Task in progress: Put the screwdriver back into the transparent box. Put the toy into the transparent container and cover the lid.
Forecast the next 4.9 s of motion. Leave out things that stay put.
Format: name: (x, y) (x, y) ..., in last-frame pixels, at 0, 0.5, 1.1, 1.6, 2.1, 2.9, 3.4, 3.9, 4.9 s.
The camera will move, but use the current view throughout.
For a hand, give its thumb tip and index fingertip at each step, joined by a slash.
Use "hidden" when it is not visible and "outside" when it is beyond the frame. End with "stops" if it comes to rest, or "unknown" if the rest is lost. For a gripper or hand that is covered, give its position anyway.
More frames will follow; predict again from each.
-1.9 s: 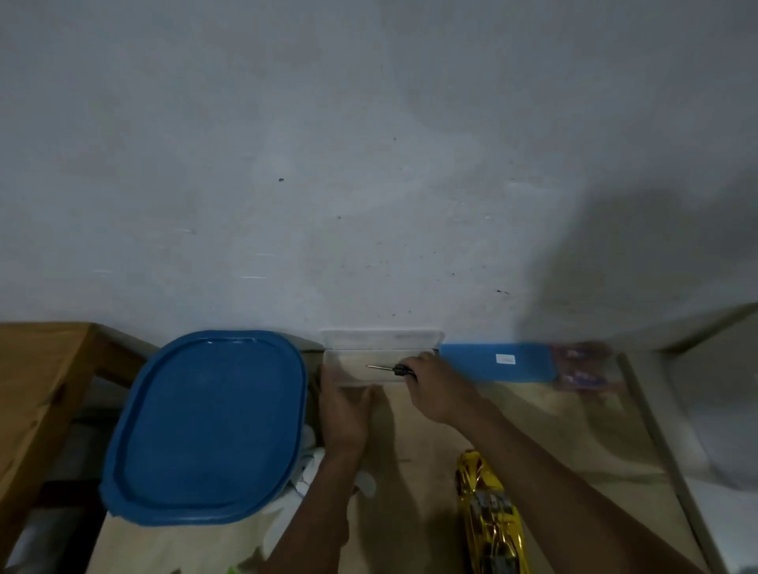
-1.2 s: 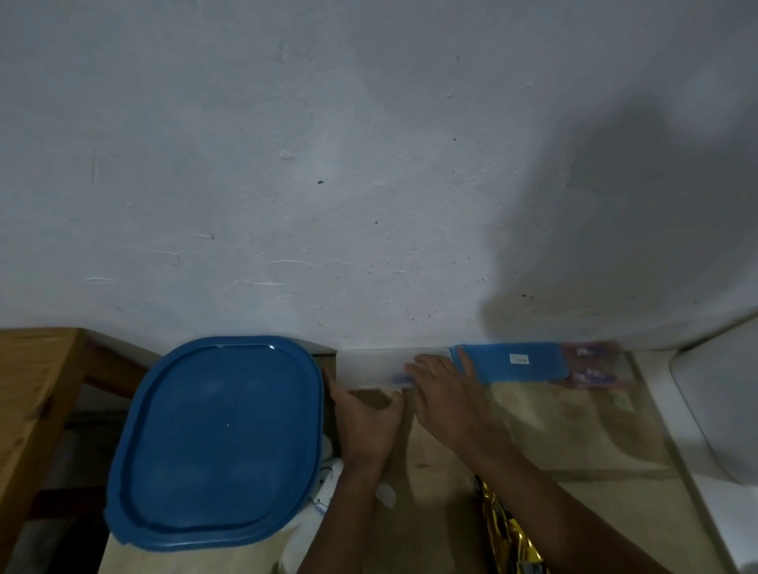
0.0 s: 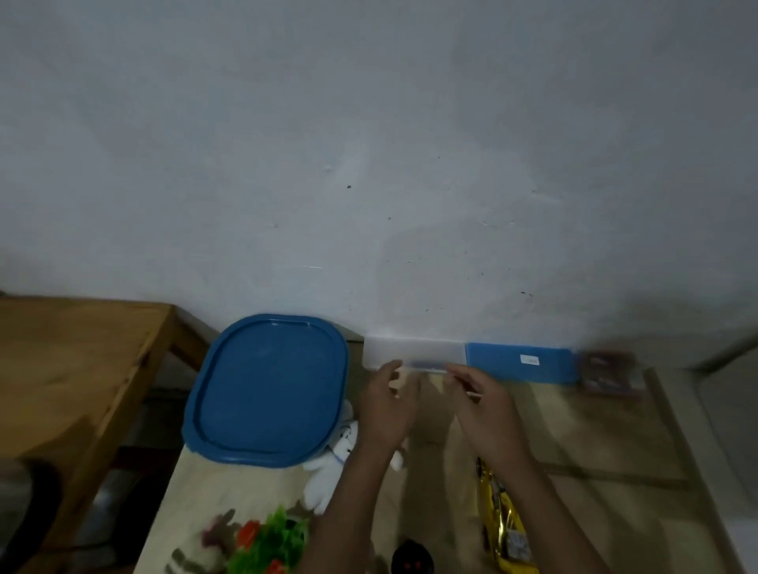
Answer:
blue square container lid: (269, 389) (269, 389) (271, 389) (244, 377) (366, 354) (426, 417) stops
striped cake plush: hidden hidden outside outside outside outside (206, 568) outside outside
small artificial potted plant: (270, 544) (270, 544) (270, 544) (270, 544) (270, 544) (270, 544) (270, 544) (290, 561) outside
pink flower plush: hidden outside outside outside outside outside outside (331, 532) (337, 560)
white dog plush: (335, 459) (335, 459) (335, 459) (335, 459) (335, 459) (335, 459) (335, 459) (331, 466) (321, 494)
left hand: (414, 376)/(401, 359) (185, 394)/(165, 386) (178, 400)/(193, 401) (187, 403)/(202, 403) (188, 402)/(196, 397) (214, 522)/(193, 477) outside/(225, 535) outside/(277, 545) outside/(239, 555)
right hand: (451, 378)/(444, 364) (346, 427)/(339, 412) (182, 454)/(225, 401) (146, 407)/(177, 387) (381, 404)/(380, 376) (297, 569)/(331, 535) outside/(329, 547) (313, 493)/(328, 457) (321, 511)/(302, 499)

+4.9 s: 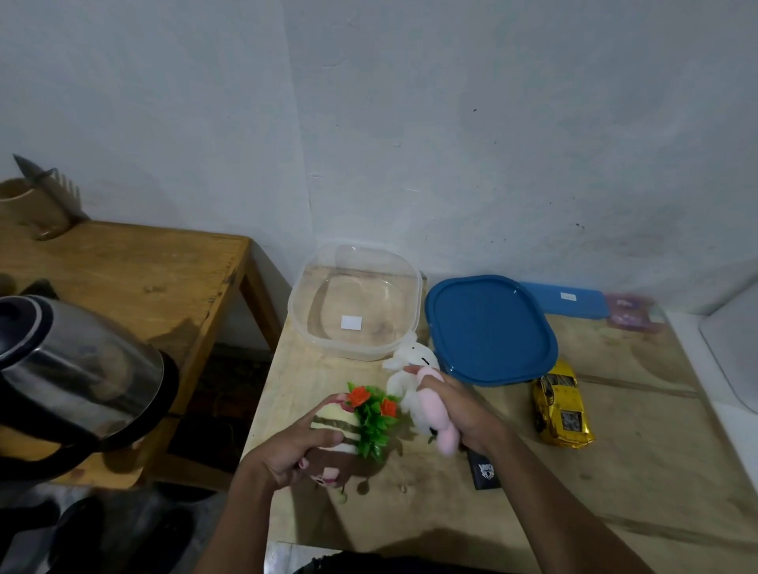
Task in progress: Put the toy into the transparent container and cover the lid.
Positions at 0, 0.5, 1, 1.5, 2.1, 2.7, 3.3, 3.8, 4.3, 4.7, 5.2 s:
striped cake plush: (333, 438) (309, 394) (338, 309) (346, 327) (344, 319) (344, 319) (344, 319) (344, 319) (349, 321) (354, 322) (345, 322)
small artificial potted plant: (372, 420) (347, 367) (359, 286) (340, 293) (333, 293) (333, 293) (333, 293) (333, 293) (343, 288) (338, 295) (334, 285)
pink flower plush: (436, 412) (470, 396) (446, 349) (405, 323) (370, 322) (386, 315) stops
white dog plush: (411, 374) (434, 361) (427, 303) (401, 274) (370, 284) (377, 275) stops
black remote control: (482, 466) (482, 466) (482, 466) (482, 466) (482, 466) (482, 466) (479, 449) (462, 326) (371, 228) (330, 258) (330, 275)
left hand: (349, 453)/(359, 403) (310, 408)/(333, 383) (353, 295)/(348, 289) (355, 302)/(330, 285) (290, 291)/(304, 304) (292, 295)/(307, 305) (299, 291)/(307, 295) (294, 240)/(304, 246) (350, 289)/(336, 278) (342, 298)/(321, 298) (318, 270)/(319, 264)
right hand: (421, 376)/(404, 369) (434, 355)/(428, 368) (434, 309)/(418, 303) (382, 299)/(376, 293) (361, 310)/(370, 290) (452, 301)/(457, 298) (453, 438)/(482, 410) (451, 338)/(461, 307) (367, 249)/(370, 221) (332, 267)/(326, 260) (334, 271)/(332, 265)

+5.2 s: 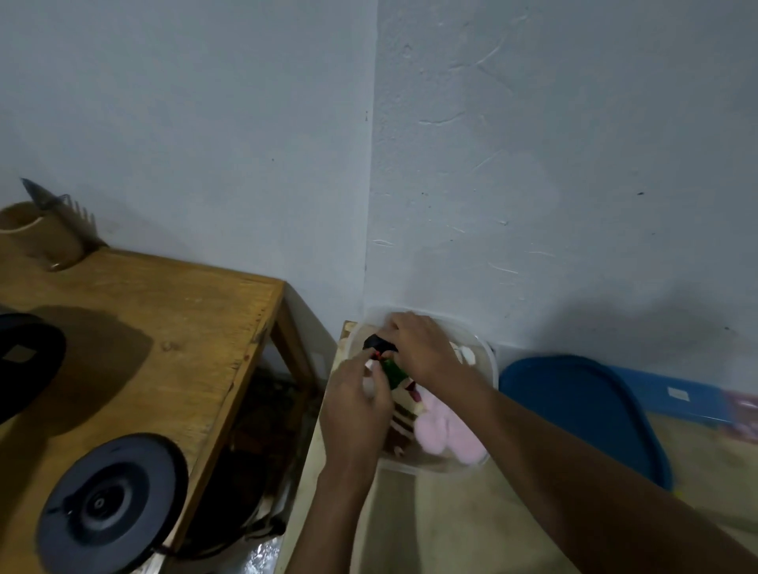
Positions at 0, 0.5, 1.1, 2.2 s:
blue square container lid: (583, 426) (583, 426) (564, 428) (419, 389)
black remote control: (381, 346) (396, 341) (396, 341) hidden
left hand: (375, 363)/(374, 350) (343, 366)/(356, 378) (346, 368)/(352, 371) (351, 366)/(357, 352)
right hand: (386, 343)/(383, 332) (549, 401)/(558, 381) (638, 419)/(634, 412) (492, 380)/(502, 361)

